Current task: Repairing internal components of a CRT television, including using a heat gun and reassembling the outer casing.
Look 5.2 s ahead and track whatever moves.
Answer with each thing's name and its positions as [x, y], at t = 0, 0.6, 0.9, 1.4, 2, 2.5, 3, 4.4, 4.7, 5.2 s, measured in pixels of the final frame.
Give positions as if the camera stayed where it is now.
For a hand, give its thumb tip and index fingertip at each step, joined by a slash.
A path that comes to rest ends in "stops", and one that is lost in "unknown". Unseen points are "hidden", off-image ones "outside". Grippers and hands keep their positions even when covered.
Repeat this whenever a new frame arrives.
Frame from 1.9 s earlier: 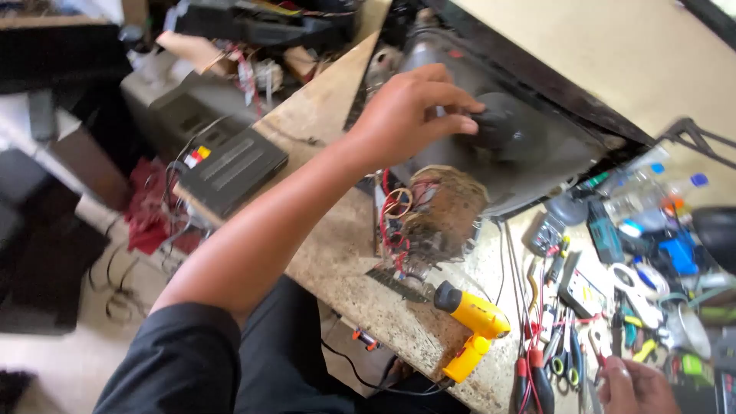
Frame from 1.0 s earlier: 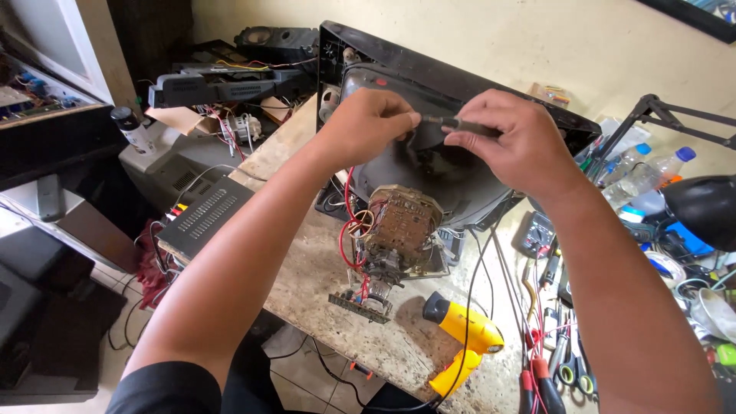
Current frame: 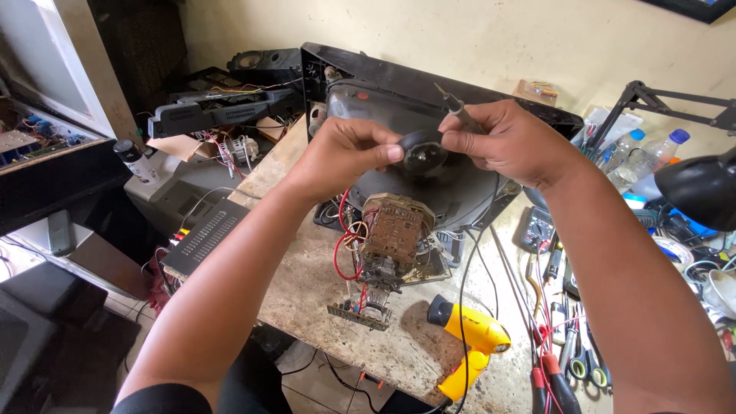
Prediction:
gray test probe with black lead: [462, 114] [447, 115] [450, 104] [448, 111] [439, 125] [439, 129] hidden [455, 162] [454, 162] [445, 157]
rubber anode cap with red wire: [422, 153] [422, 130] [420, 132] [425, 144] [423, 147] [423, 147] [427, 141] stops
left hand: [402, 154]/[402, 145] [407, 143]/[413, 143] [403, 139]/[407, 135] [410, 144]/[416, 141] stops
right hand: [441, 138]/[442, 142] [442, 133]/[433, 128] [440, 130]/[433, 124] [443, 139]/[432, 133] [442, 137]/[429, 132] [439, 139]/[429, 138] [450, 142]/[482, 109] [447, 160]/[449, 151] [446, 163]/[449, 152] [450, 157]/[450, 155]

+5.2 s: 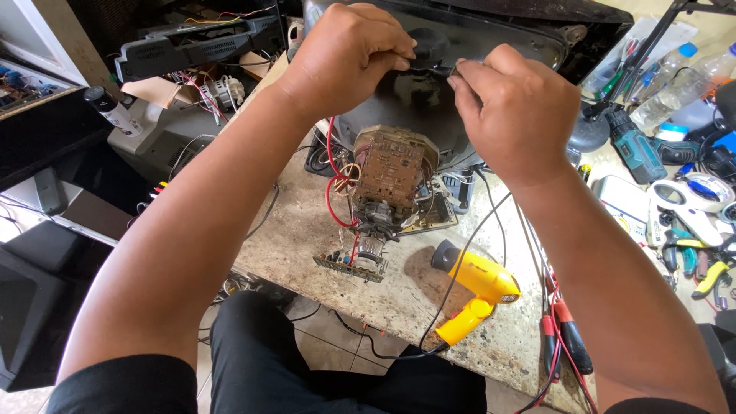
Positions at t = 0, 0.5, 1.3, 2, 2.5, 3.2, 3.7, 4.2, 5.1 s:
gray test probe with black lead: [453, 72] [450, 70] [526, 102] [436, 52] [414, 68] [418, 79] [546, 105] [543, 299] [519, 307]
rubber anode cap with red wire: [427, 47] [426, 46] [426, 65] [417, 67] [410, 68] stops
left hand: [406, 56]/[410, 56] [409, 55]/[409, 53] [402, 73]/[411, 82] [407, 110]/[401, 114] [309, 165]/[301, 148] [331, 165]/[325, 161] [298, 201]/[312, 160] [340, 202]/[334, 178] [324, 188]/[327, 169]
right hand: [459, 72]/[459, 70] [460, 68]/[458, 61] [490, 104]/[513, 79] [421, 65]/[423, 53] [424, 62]/[418, 64] [455, 60]/[420, 65] [522, 113]/[528, 81] [540, 303]/[551, 288] [373, 246]/[362, 236]

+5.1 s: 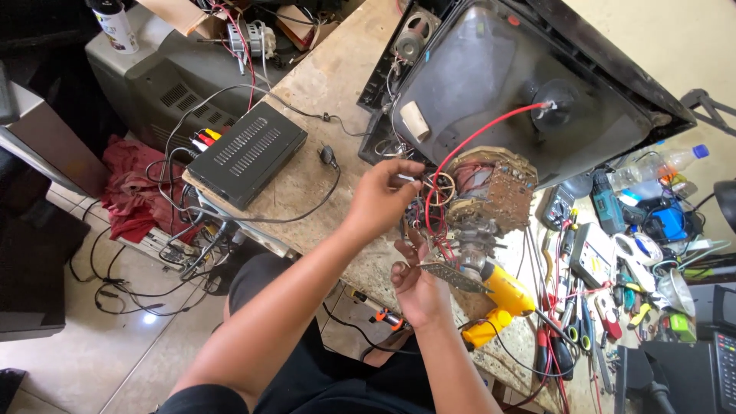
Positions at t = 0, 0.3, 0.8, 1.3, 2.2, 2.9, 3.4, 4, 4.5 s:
left hand: [417, 184]/[422, 166] [428, 209]/[431, 177] [428, 186]/[432, 172] [435, 183]/[432, 177] [438, 165]/[432, 164] [439, 175]/[430, 168] [436, 183]/[430, 175] [441, 184]/[434, 175] [445, 186]/[448, 161]
right hand: [427, 246]/[412, 234] [434, 251]/[419, 237] [423, 241]/[413, 230] [407, 210]/[401, 203] [421, 203]/[417, 195] [420, 199]/[415, 195] stops

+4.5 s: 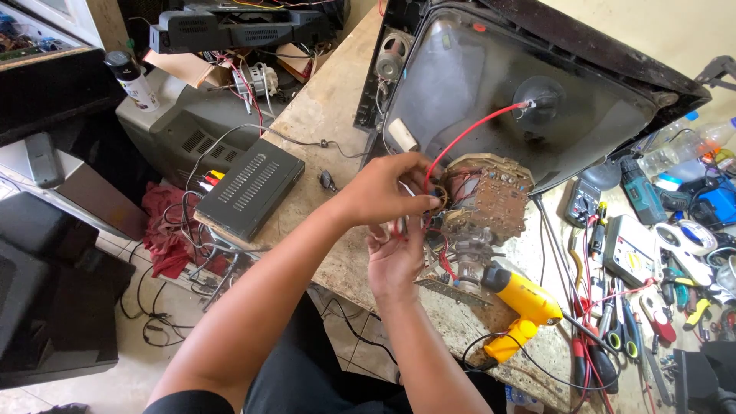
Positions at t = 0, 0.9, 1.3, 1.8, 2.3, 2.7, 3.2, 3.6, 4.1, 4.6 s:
left hand: [431, 203]/[433, 177] [361, 211]/[370, 201] [422, 273]/[406, 241] [418, 288]/[434, 260] [422, 277]/[423, 263] [437, 298]/[421, 318] [438, 280]/[418, 284] [432, 280]/[419, 296] [521, 362]/[507, 320] [517, 371]/[517, 344]
right hand: [418, 213]/[408, 217] [374, 371]/[367, 365] [414, 361]/[409, 353] [465, 325]/[454, 318] [455, 356]/[445, 345] [486, 338]/[479, 324] [456, 298]/[478, 257] [509, 312]/[543, 283] [560, 210]/[552, 204] [674, 243]/[660, 238]

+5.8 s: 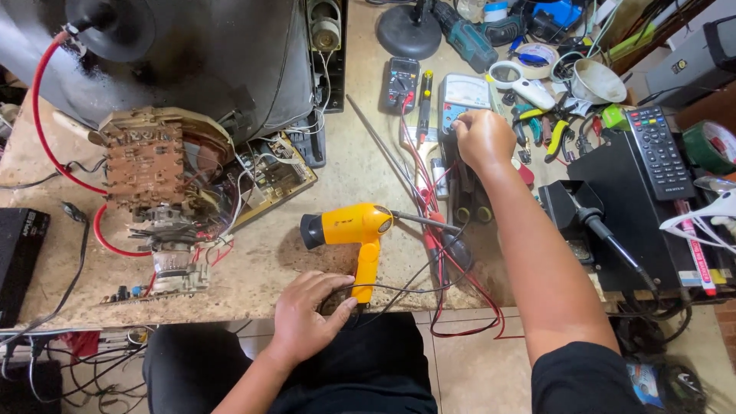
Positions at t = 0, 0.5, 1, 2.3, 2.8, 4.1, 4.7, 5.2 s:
yellow hair dryer: [352, 228] [352, 228] [350, 228] outside outside outside outside outside
left hand: [356, 299]/[352, 281] [356, 296]/[352, 279] [374, 293]/[364, 256] outside outside outside outside outside
right hand: [456, 122]/[459, 124] [451, 128]/[454, 137] [374, 239]/[369, 199] [494, 267]/[486, 254] outside outside outside outside

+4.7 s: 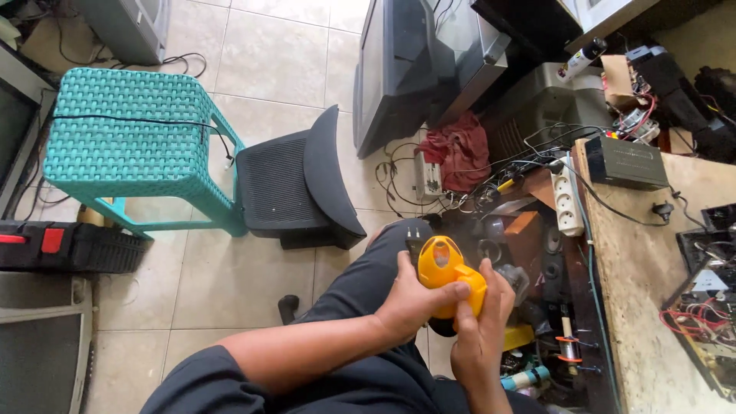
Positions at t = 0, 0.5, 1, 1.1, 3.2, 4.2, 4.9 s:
yellow hair dryer: [446, 274] [427, 268] [301, 191] [319, 226] hidden hidden hidden
black power plug with cord: [662, 210] [662, 210] [662, 210] [662, 210] [662, 210] [658, 216] [521, 194]
left hand: [466, 287]/[424, 264] [437, 283]/[410, 243] [288, 167]/[343, 168] [318, 198]/[357, 200] [268, 124]/[250, 111] [664, 225]/[649, 228] [529, 202]/[512, 189]
right hand: [471, 300]/[486, 263] [462, 279]/[448, 253] [433, 295]/[435, 291] [433, 275]/[435, 271] [523, 412]/outside outside outside

